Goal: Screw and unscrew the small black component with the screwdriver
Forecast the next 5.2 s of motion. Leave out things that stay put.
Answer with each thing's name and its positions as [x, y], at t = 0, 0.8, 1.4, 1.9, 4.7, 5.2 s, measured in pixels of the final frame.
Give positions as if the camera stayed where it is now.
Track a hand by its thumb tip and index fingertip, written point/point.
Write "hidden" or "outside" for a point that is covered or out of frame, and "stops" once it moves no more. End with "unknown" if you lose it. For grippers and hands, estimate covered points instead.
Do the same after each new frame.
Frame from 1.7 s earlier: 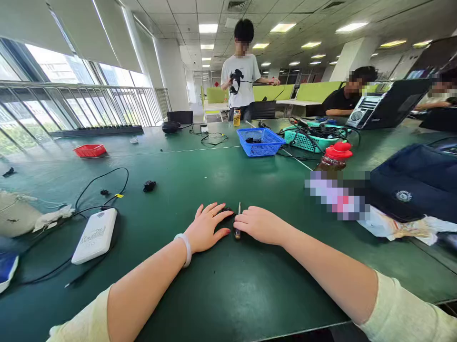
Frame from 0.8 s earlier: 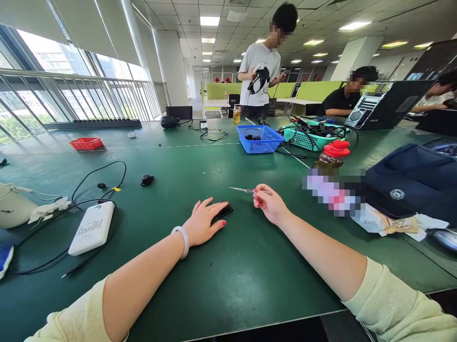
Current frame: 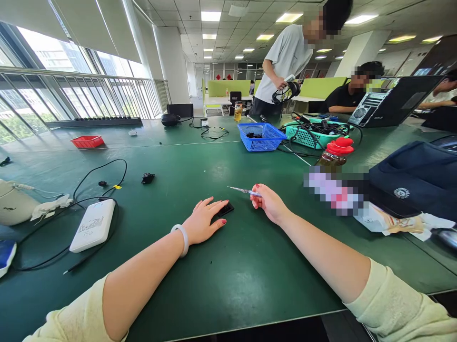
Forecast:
small screwdriver: [249, 192] [256, 187] [248, 211] [241, 228] [242, 221] [243, 221]
left hand: [225, 220]/[228, 202] [224, 218]/[223, 199] [224, 212]/[226, 204] [221, 212]/[225, 200] [146, 170]/[145, 171] unknown
right hand: [255, 184]/[254, 193] [260, 183]/[262, 188] [247, 210]/[246, 215] [235, 231]/[242, 233] [237, 225]/[240, 227] [238, 224]/[240, 227]

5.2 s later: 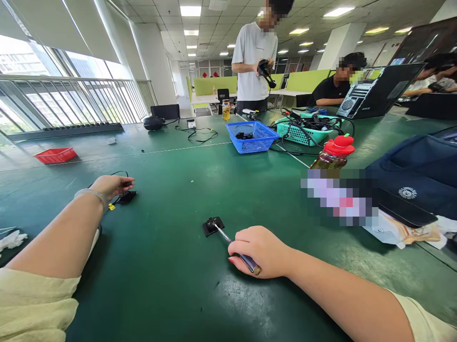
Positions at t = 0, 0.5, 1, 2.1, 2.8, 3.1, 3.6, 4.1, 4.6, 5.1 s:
small screwdriver: [238, 250] [230, 249] [233, 248] [242, 240] [243, 231] [240, 231] [241, 232] [236, 233] [234, 233] [229, 240]
right hand: [232, 256]/[235, 258] [232, 258]/[234, 257] [233, 257]/[236, 260] [235, 256]/[238, 260] [235, 244]/[240, 248] [234, 246]/[233, 245] [239, 251]/[240, 254] [234, 253]/[235, 255] [230, 252]/[232, 254] [223, 257]/[227, 260]

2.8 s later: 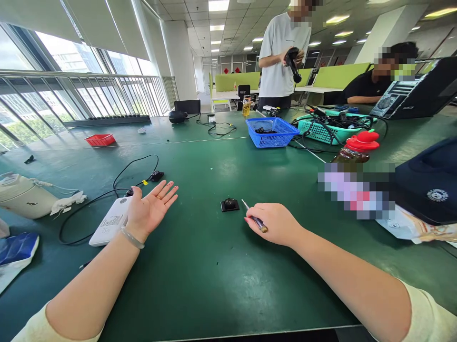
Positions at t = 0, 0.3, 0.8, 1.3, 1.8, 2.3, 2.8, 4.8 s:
small screwdriver: [254, 217] [250, 219] [256, 224] [254, 226] [254, 225] [248, 230] [252, 220] [259, 231]
left hand: [132, 183]/[165, 178] [155, 183]/[183, 181] [166, 186]/[188, 183] [230, 227]/[223, 186] [237, 210]/[233, 194] stops
right hand: [249, 218]/[252, 223] [248, 219]/[247, 218] [252, 221]/[253, 224] [248, 223]/[248, 225] [244, 222]/[246, 224] [238, 225]/[241, 229] [242, 217]/[242, 221] unknown

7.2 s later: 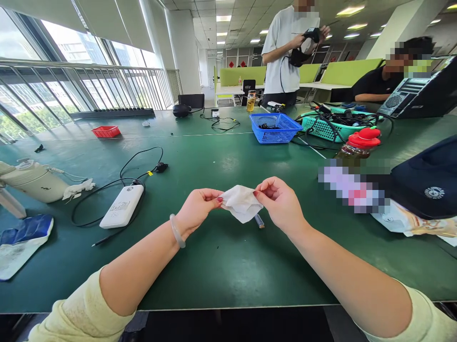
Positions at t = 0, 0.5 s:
left hand: [230, 203]/[228, 199] [228, 201]/[219, 192]

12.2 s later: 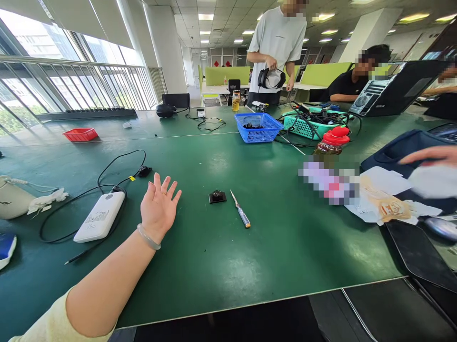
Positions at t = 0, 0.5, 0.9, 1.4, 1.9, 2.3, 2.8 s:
white tissue: hidden hidden hidden [239, 210] [207, 198] [200, 214] [194, 274]
left hand: [150, 180]/[156, 172] [150, 180]/[155, 173] [151, 180]/[156, 171] [199, 200]/[202, 179] [200, 193]/[193, 194] [190, 195]/[190, 198] [178, 236]/[188, 234]

